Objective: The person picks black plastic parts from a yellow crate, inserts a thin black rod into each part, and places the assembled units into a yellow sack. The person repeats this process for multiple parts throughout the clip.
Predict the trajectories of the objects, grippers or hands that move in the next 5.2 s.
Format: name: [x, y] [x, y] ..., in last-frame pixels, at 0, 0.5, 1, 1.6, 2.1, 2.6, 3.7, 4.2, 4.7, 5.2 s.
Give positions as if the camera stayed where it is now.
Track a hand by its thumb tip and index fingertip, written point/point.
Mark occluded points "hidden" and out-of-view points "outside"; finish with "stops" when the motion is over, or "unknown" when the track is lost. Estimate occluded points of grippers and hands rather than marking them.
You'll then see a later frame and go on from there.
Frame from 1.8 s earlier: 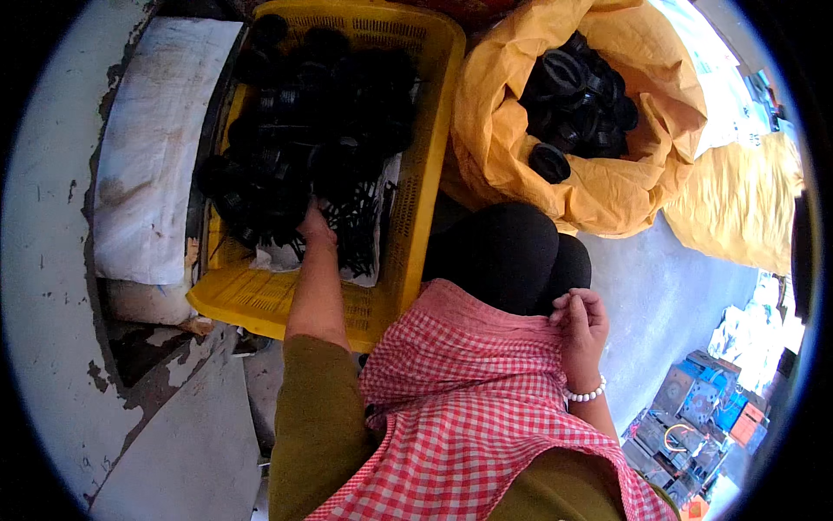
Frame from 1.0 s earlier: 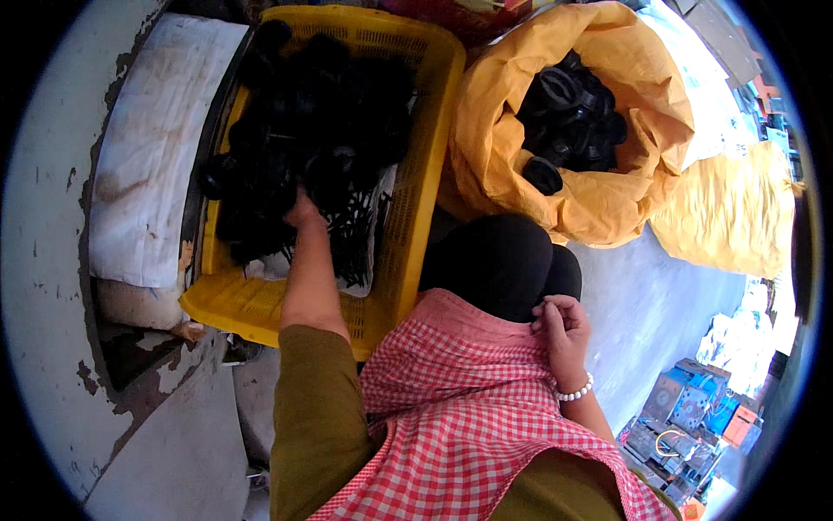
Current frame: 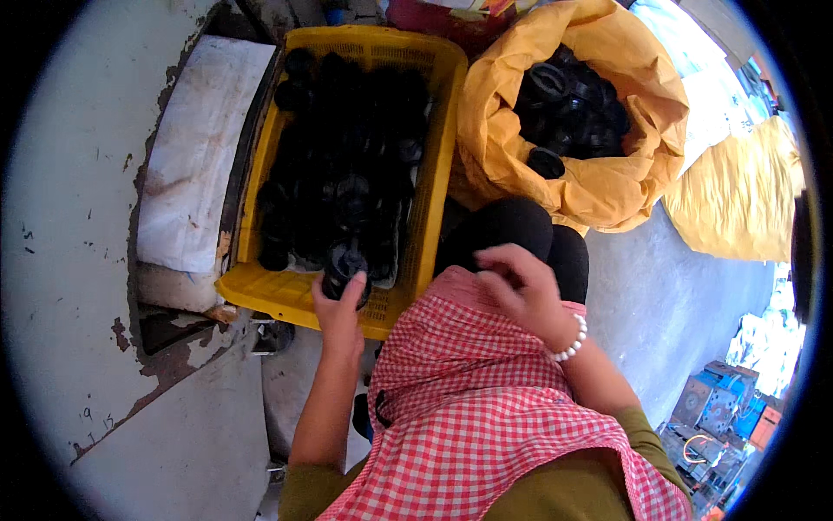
cluster of black plastic caps: [346, 254] [432, 235] [471, 244] [501, 241] [493, 253] [468, 272] [505, 313] [506, 316] [504, 321] [494, 325]
thin black plastic rod: hidden [413, 238] hidden hidden [519, 286] hidden [455, 309] [450, 321] [460, 295] [471, 264]
left hand: [359, 274]/[333, 265] [440, 314]/[424, 266] [429, 273]/[426, 237] [439, 262]/[426, 241] [442, 262]/[451, 250] [474, 296]/[464, 271] [494, 339]/[506, 282] [507, 319]/[510, 263] [499, 350]/[510, 302] [464, 334]/[478, 304]
right hand: [484, 277]/[484, 252] [432, 280]/[446, 229] [482, 275]/[486, 239] [571, 256]/[561, 232] [533, 288]/[530, 265] [541, 280]/[556, 231] [527, 285]/[524, 249] [573, 259]/[520, 242] [547, 262]/[546, 258] [539, 298]/[525, 286]

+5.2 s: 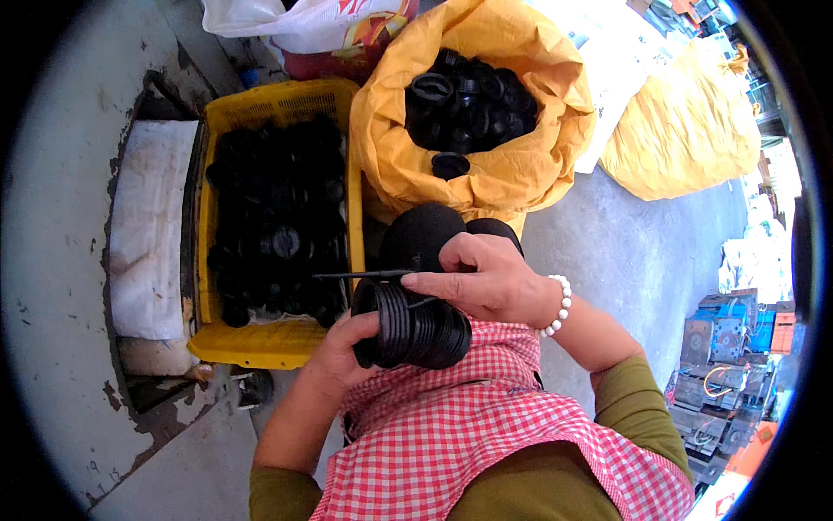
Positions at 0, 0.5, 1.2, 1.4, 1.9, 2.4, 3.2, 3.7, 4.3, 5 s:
cluster of black plastic caps: [414, 326] [401, 331] [363, 218] [442, 100] hidden hidden hidden hidden hidden hidden
thin black plastic rod: [367, 275] [419, 292] hidden hidden hidden hidden hidden hidden hidden hidden
cluster of black plastic caps: hidden hidden hidden hidden [265, 290] [269, 285] [414, 270] [429, 301] [437, 305] [425, 311]
thin black plastic rod: hidden hidden hidden hidden hidden hidden [397, 264] [365, 291] [516, 277] [423, 308]
left hand: [385, 339]/[397, 311] [402, 339]/[411, 302] [383, 232]/[347, 194] [463, 120]/[414, 84] [325, 268]/[319, 266] [282, 291]/[256, 276] [421, 329]/[423, 293] [383, 292]/[363, 268] [377, 302]/[361, 275] [389, 312]/[375, 290]
right hand: [445, 290]/[419, 281] [445, 310]/[433, 293] unknown

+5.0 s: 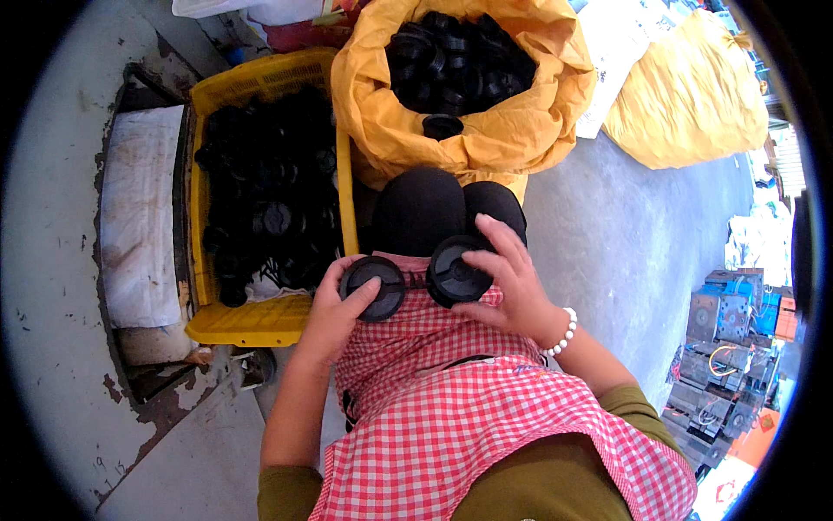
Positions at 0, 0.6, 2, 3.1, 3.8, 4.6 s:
cluster of black plastic caps: [416, 280] [420, 266] [465, 305] [391, 328] [380, 272] [417, 285]
thin black plastic rod: [415, 277] [416, 252] [435, 221] [501, 347] [502, 253] [450, 237]
left hand: [379, 282]/[366, 259] [373, 271]/[394, 266] [475, 352]/[481, 295] [368, 281]/[394, 306] [388, 287]/[375, 242] [424, 312]/[417, 275]
right hand: [460, 312]/[467, 258] [464, 274]/[444, 252] [469, 262]/[451, 229] [474, 308]/[459, 294] [502, 235]/[481, 258] [451, 215]/[450, 241]

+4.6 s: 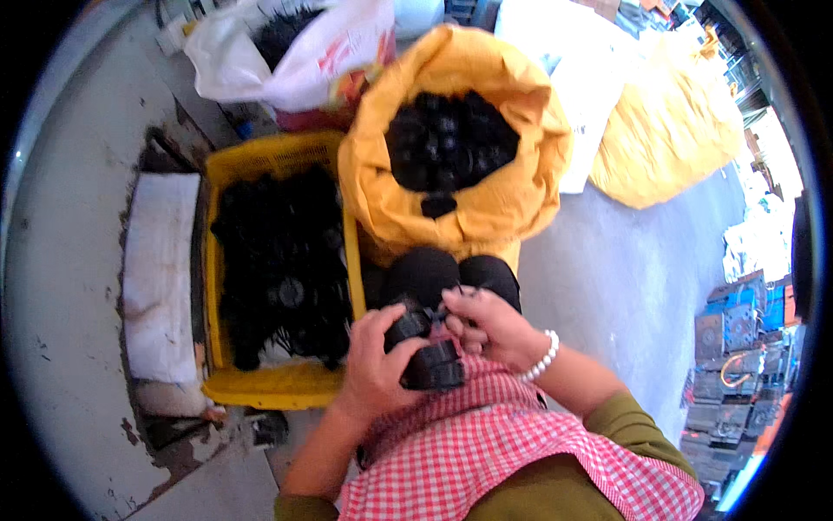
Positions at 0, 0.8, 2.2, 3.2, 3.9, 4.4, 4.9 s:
cluster of black plastic caps: [423, 349] [339, 321] [429, 357] [440, 165] [437, 187] stops
thin black plastic rod: [449, 306] [610, 152] hidden hidden hidden hidden hidden
cluster of black plastic caps: hidden hidden hidden hidden [308, 333] [299, 332] [305, 368]
left hand: [430, 372]/[422, 340] [355, 328]/[321, 300] [443, 385]/[438, 351] [442, 177]/[410, 159] [317, 327]/[295, 334] [300, 329]/[282, 329] [300, 363]/[306, 345]
right hand: [449, 288]/[449, 309] [469, 93]/[480, 84] [431, 294]/[423, 281] [524, 260]/[515, 255] [491, 290]/[485, 291] [483, 294]/[477, 294] [423, 302]/[413, 297]

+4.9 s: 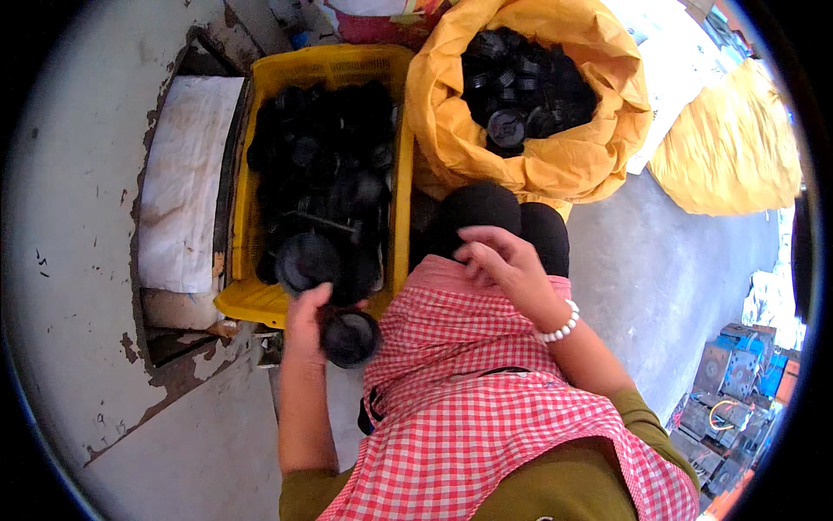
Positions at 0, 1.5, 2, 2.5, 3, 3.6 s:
cluster of black plastic caps: [332, 293] [463, 265] [468, 273] [457, 310] [478, 305] [457, 313]
thin black plastic rod: hidden [465, 269] [454, 260] [423, 232] [412, 338] [376, 258]
left hand: [328, 288]/[336, 269] [453, 309]/[454, 281] [444, 319]/[466, 296] [382, 238]/[367, 203] [482, 354]/[490, 281] [474, 350]/[477, 299]
right hand: [477, 243]/[465, 235] [522, 247]/[542, 191] [517, 253]/[500, 239] [554, 411]/[490, 372] [487, 284]/[490, 246] [515, 270]/[505, 236]

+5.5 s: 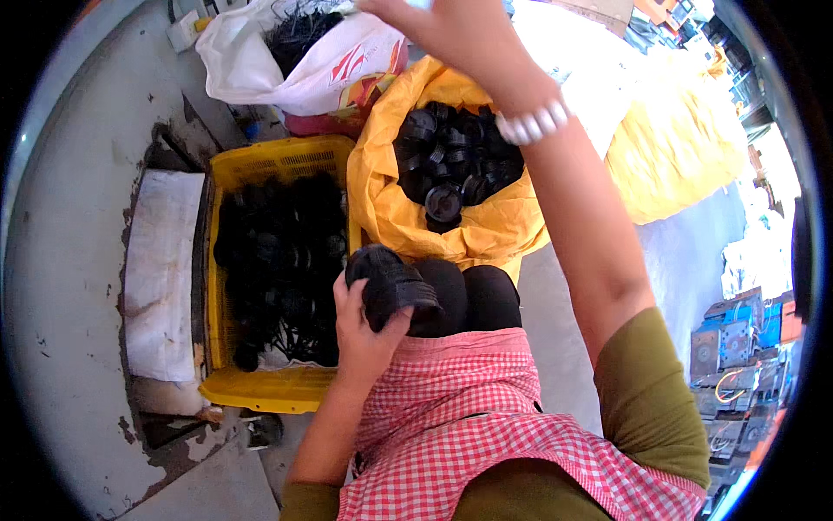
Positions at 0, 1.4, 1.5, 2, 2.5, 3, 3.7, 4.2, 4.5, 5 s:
cluster of black plastic caps: [391, 289] [435, 204] stops
cluster of black plastic caps: hidden [347, 323] [347, 323] [335, 344] [367, 363] [395, 351] [396, 322] [396, 344] [401, 349] [387, 355]
thin black plastic rod: hidden hidden hidden hidden [330, 333] [386, 375] [374, 351] [364, 329] [382, 341] [284, 341]
left hand: [404, 304]/[375, 277] [339, 306]/[335, 318] [339, 307]/[335, 314] [319, 325]/[320, 317] [354, 346]/[348, 335] [388, 397]/[378, 371] [385, 357]/[377, 327] [382, 378]/[389, 351] [382, 384]/[398, 360] [336, 357]/[317, 325]
right hand: outside [495, 322]/[490, 316] [495, 322]/[490, 315] [481, 318]/[477, 310] [370, 347]/[364, 305] [423, 337]/[419, 331] [432, 327]/[432, 320] [436, 317]/[408, 302] [435, 318]/[408, 307] [443, 381]/[427, 333]

